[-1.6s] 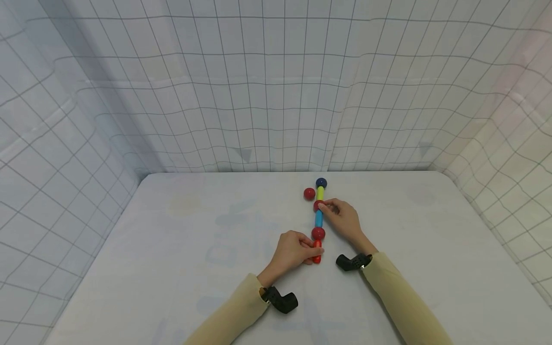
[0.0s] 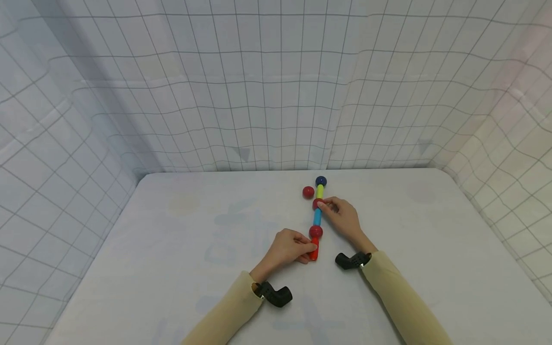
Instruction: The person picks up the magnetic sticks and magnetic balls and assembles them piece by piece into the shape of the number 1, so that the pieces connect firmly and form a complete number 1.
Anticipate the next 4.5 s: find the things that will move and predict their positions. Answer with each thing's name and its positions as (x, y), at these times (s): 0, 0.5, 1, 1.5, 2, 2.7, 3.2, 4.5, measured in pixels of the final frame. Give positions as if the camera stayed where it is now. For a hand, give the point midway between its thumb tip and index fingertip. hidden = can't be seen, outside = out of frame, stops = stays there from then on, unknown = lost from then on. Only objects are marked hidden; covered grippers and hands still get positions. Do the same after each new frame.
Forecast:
red magnetic ball: (308, 193) (308, 193) (308, 193) (308, 193) (308, 193) (308, 193) (308, 193) (299, 205)
left hand: (305, 247) (308, 248) (308, 247) (309, 247) (301, 240) (296, 191) (304, 189) (294, 202)

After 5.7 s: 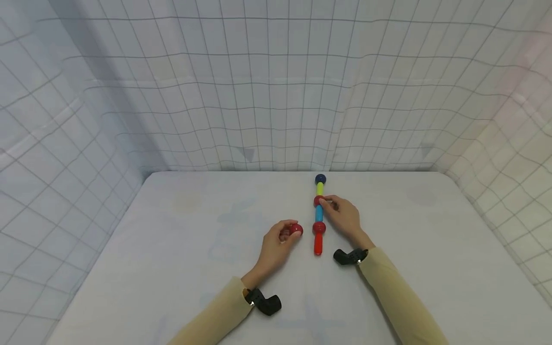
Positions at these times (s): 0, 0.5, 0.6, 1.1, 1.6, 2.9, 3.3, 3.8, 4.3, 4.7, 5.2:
red magnetic ball: (296, 231) (296, 234) (296, 234) (296, 234) (296, 235) (300, 241) (307, 250) (312, 255) stops
left hand: (290, 228) (290, 232) (290, 232) (290, 233) (290, 233) (294, 239) (300, 249) (303, 254) (305, 256) stops
right hand: (312, 201) (320, 208) (320, 212) (315, 234) (310, 245) stops

